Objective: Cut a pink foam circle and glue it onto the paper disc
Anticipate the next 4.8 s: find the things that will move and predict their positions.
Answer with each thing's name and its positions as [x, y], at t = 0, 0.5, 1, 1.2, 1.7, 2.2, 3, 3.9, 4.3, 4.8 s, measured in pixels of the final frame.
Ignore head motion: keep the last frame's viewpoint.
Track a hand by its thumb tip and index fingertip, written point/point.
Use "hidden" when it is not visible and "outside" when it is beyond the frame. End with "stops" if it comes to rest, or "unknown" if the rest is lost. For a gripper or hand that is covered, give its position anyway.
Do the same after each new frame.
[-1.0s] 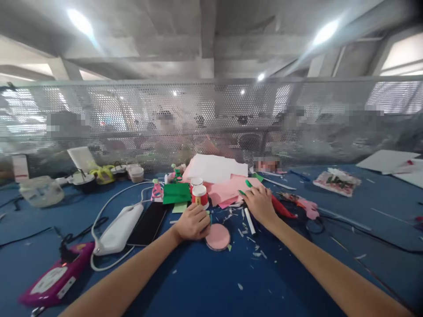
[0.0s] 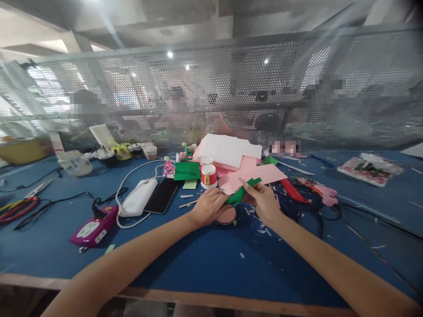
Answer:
long green paper strip: [241, 192] [241, 180] [220, 177] [230, 186] [214, 180] [220, 196] [238, 198] [211, 195] [224, 188] [215, 211]
left hand: [231, 206]/[230, 202] [213, 187]/[217, 183] [220, 193]/[221, 194] [225, 201]/[228, 200] [220, 193]/[226, 190] [209, 187]/[219, 182] [232, 214]/[228, 215] [203, 176]/[226, 191] [201, 167]/[222, 171] [221, 184]/[235, 198]
right hand: [244, 184]/[242, 183] [275, 169]/[272, 174] [254, 190]/[249, 181] [240, 194]/[240, 182] [243, 187]/[244, 193] [234, 212]/[237, 214] [243, 187]/[239, 195] [240, 206]/[226, 202] [237, 210]/[226, 208] [235, 208]/[225, 205]

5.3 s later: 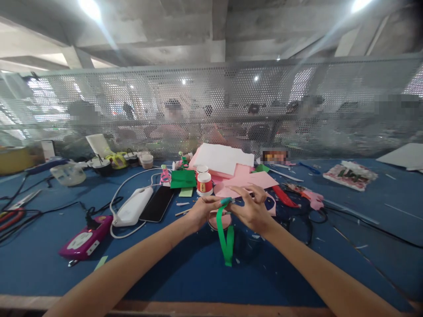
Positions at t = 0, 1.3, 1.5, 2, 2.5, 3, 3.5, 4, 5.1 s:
long green paper strip: [223, 231] [236, 229] [222, 221] [224, 221] [224, 217] [222, 212] [224, 221] [222, 219] [220, 213]
left hand: [225, 202]/[225, 202] [229, 215]/[227, 203] [218, 201]/[224, 205] [229, 210]/[225, 204] [230, 206]/[225, 201] [228, 205]/[224, 200] [230, 209]/[228, 202] [228, 209]/[224, 201] [224, 207]/[219, 201]
right hand: [230, 206]/[223, 204] [228, 206]/[222, 210] [228, 208]/[220, 210] [225, 207]/[215, 206] [225, 208]/[217, 201] [227, 209]/[219, 211] [227, 206]/[219, 204] [225, 209]/[218, 204] [225, 211]/[217, 217]

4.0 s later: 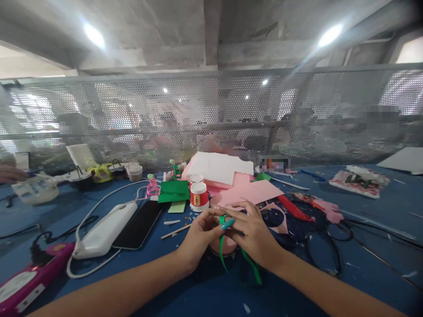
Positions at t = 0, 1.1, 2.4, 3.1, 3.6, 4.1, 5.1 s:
long green paper strip: [222, 244] [219, 235] [215, 212] [230, 223] [224, 248] [236, 242] [231, 220]
left hand: [229, 228]/[224, 217] [223, 226]/[217, 218] [208, 206]/[203, 202] [227, 223]/[219, 212] [231, 237]/[227, 228] [245, 265]/[239, 272] [236, 237]/[226, 243]
right hand: [225, 228]/[215, 222] [224, 233]/[214, 242] [229, 240]/[229, 238] [235, 225]/[231, 231] [239, 216]/[231, 216] [241, 214]/[230, 210] [232, 221]/[225, 204]

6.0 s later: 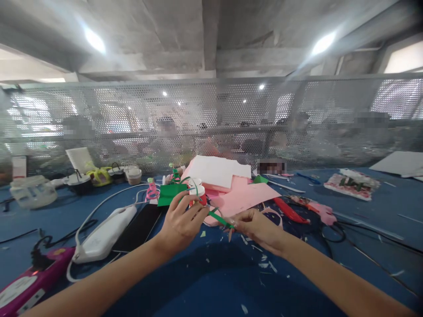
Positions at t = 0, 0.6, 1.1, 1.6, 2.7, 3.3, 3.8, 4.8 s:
long green paper strip: [217, 217] [230, 228] [229, 240] [225, 231] [223, 225] [228, 221] [226, 224] [228, 232]
left hand: [204, 211]/[211, 211] [229, 235]/[219, 246] [231, 241]/[224, 241] [235, 237]/[227, 242] unknown
right hand: [230, 224]/[228, 232] [235, 226]/[227, 228] [239, 225]/[225, 221] [234, 234]/[216, 212] [230, 238]/[228, 240] [229, 226]/[223, 217] [239, 221]/[229, 215] [229, 231]/[229, 229]

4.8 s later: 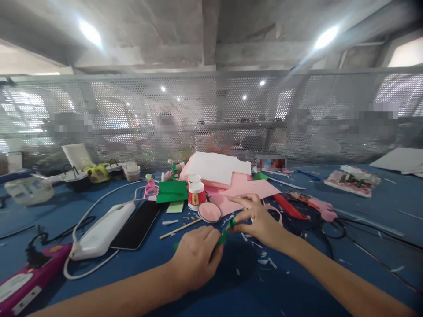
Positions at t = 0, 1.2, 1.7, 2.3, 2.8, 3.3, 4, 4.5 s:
long green paper strip: [227, 229] [228, 225] [222, 234] [224, 220] [231, 226] [223, 229] [236, 193] [220, 234]
left hand: [218, 242]/[219, 248] [211, 224]/[215, 228] [222, 237]/[218, 241] [220, 234]/[214, 244] [223, 240]/[224, 237] [212, 223]/[219, 225] [208, 217]/[205, 230] [223, 236]/[216, 242]
right hand: [228, 228]/[228, 226] [234, 236]/[238, 240] [231, 231]/[229, 237] [230, 233]/[221, 213] [227, 220]/[219, 212] [227, 237]/[224, 240] [236, 206]/[239, 211] [226, 242]/[222, 248]

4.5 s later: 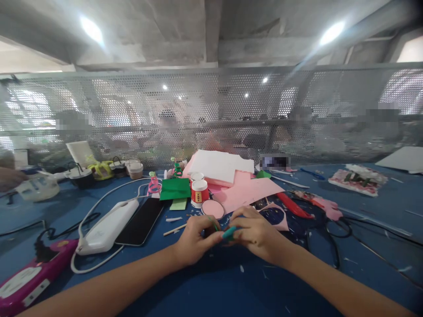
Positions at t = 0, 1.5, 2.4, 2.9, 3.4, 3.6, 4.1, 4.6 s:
long green paper strip: [225, 232] [236, 247] [228, 228] [222, 226] [225, 225] [226, 223] [229, 224] [228, 243]
left hand: [227, 234]/[220, 239] [237, 257]/[227, 253] [219, 229]/[229, 223] [219, 230]/[218, 221] [219, 236]/[225, 216] [217, 236]/[227, 216] [213, 218]/[222, 202] [230, 247]/[228, 213]
right hand: [230, 239]/[226, 245] [225, 224]/[219, 225] [225, 236]/[224, 241] [226, 240]/[223, 240] [225, 239]/[224, 239] [225, 234]/[225, 234] [227, 230]/[225, 231] [235, 237]/[230, 246]

